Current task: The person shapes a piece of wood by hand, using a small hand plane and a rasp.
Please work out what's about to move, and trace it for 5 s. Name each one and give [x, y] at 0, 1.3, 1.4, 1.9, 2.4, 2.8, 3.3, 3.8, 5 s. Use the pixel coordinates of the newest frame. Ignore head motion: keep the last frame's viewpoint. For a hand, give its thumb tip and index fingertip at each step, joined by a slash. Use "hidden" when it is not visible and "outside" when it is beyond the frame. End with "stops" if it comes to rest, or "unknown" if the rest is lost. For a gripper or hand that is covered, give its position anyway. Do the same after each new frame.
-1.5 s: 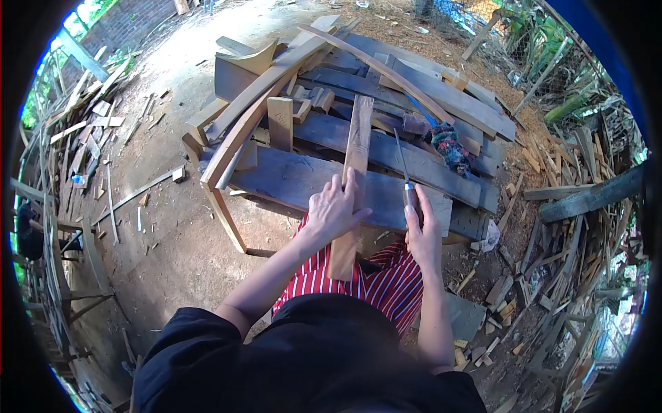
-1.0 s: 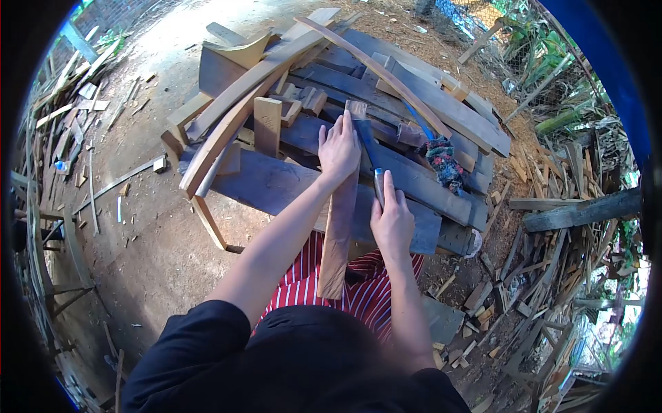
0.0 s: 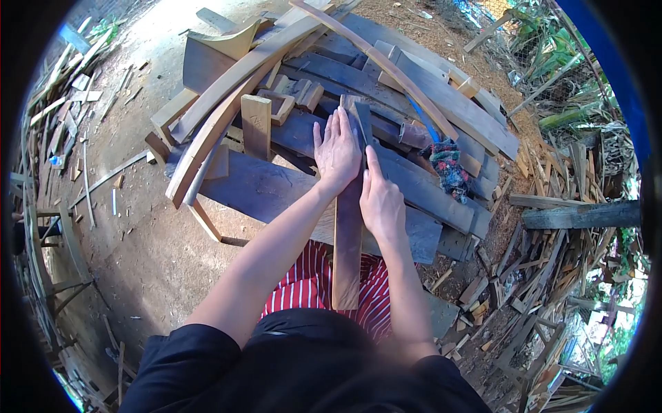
flat metal rasp with handle: [369, 145] [374, 123] [374, 136] [374, 147] [377, 139] [377, 154] [376, 122] [374, 149] [372, 129]
right hand: [368, 176]/[376, 149] [371, 153]/[376, 130] [371, 166]/[375, 140] [375, 178]/[378, 154] [375, 169]/[379, 145] [375, 183]/[379, 157] [376, 153]/[379, 130] [375, 181]/[376, 159] [375, 160]/[377, 138]

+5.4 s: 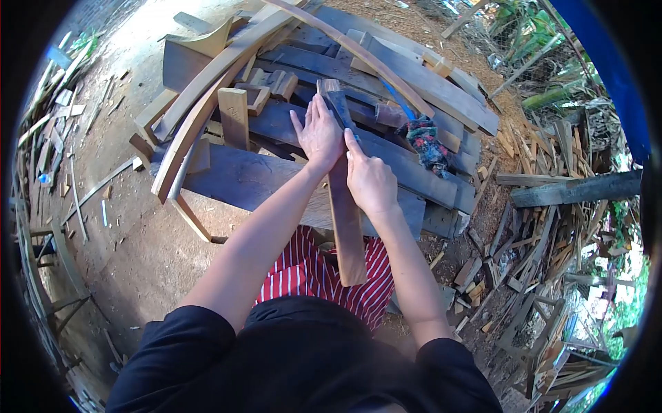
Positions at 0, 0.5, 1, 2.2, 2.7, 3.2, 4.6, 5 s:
flat metal rasp with handle: [348, 128] [353, 131] [348, 107] [352, 133] [352, 132] [358, 126] [362, 141] [360, 129]
right hand: [354, 157]/[352, 134] [356, 161]/[355, 138] [350, 132]/[349, 113] [357, 166]/[354, 138] [358, 164]/[359, 136] [359, 148]/[364, 128] [363, 171]/[368, 148] [360, 163]/[364, 143]

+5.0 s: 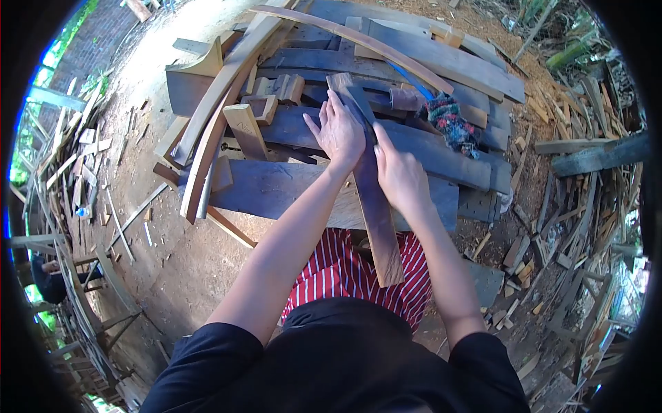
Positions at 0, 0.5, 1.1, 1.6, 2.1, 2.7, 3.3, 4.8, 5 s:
flat metal rasp with handle: [372, 121] [365, 101] [367, 103] [374, 115] [372, 113] [370, 101] [370, 121] [368, 102] [370, 105]
right hand: [378, 157]/[380, 134] [373, 127]/[373, 106] [375, 128]/[376, 109] [383, 135]/[379, 117] [379, 134]/[378, 116] [376, 128]/[375, 107] [380, 152]/[377, 126] [376, 127]/[374, 108] [378, 127]/[375, 108]

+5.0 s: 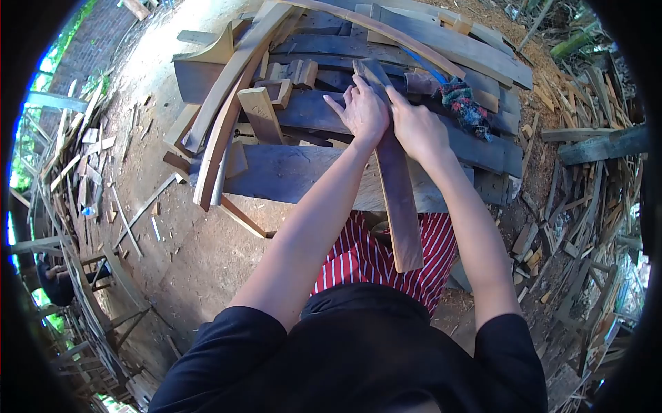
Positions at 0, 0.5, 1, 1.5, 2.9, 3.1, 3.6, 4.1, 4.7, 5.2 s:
flat metal rasp with handle: [387, 88] [392, 95] [387, 82] [393, 92] [388, 84] [394, 94] [384, 76] [388, 83] [399, 102] [388, 81]
right hand: [396, 109]/[392, 91] [403, 119]/[399, 100] [396, 107]/[392, 90] [402, 117]/[397, 99] [395, 105]/[392, 87] [398, 116]/[395, 98] [392, 95]/[389, 79] [398, 105]/[394, 89] [408, 132]/[404, 111] [396, 105]/[392, 85]

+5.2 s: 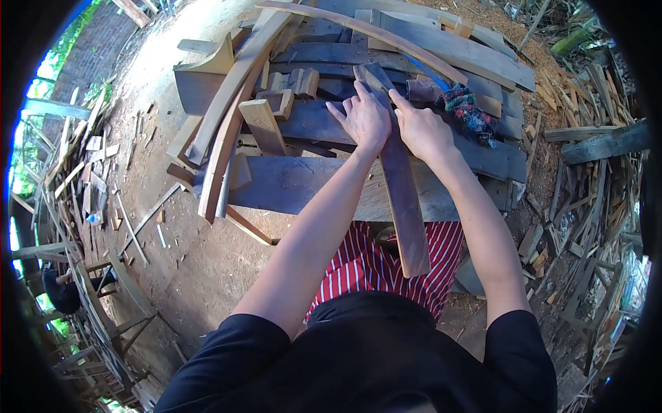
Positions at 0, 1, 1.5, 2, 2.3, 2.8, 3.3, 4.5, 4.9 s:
flat metal rasp with handle: [390, 90] [390, 93] [394, 102] [386, 91] [394, 104] [394, 109] [379, 84] [391, 100] [376, 83]
right hand: [399, 114]/[395, 93] [403, 115]/[398, 94] [404, 130]/[399, 112] [397, 115]/[392, 96] [406, 131]/[400, 105] [402, 137]/[396, 117] [388, 107]/[382, 87] [404, 129]/[398, 110] [390, 109]/[383, 89]

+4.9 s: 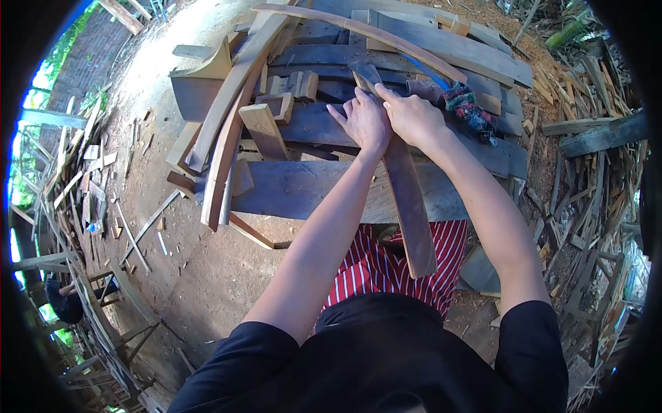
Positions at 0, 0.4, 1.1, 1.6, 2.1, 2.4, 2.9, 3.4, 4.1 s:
flat metal rasp with handle: [376, 85] [375, 85] [385, 89] [393, 102] [390, 94] [387, 88] [399, 107] [401, 108] [404, 114]
right hand: [391, 110]/[384, 90] [390, 106]/[381, 88] [397, 113]/[392, 94] [404, 129]/[398, 109] [400, 117]/[395, 97] [399, 112]/[393, 94] [410, 137]/[403, 117] [410, 139]/[406, 121] [414, 142]/[409, 120]

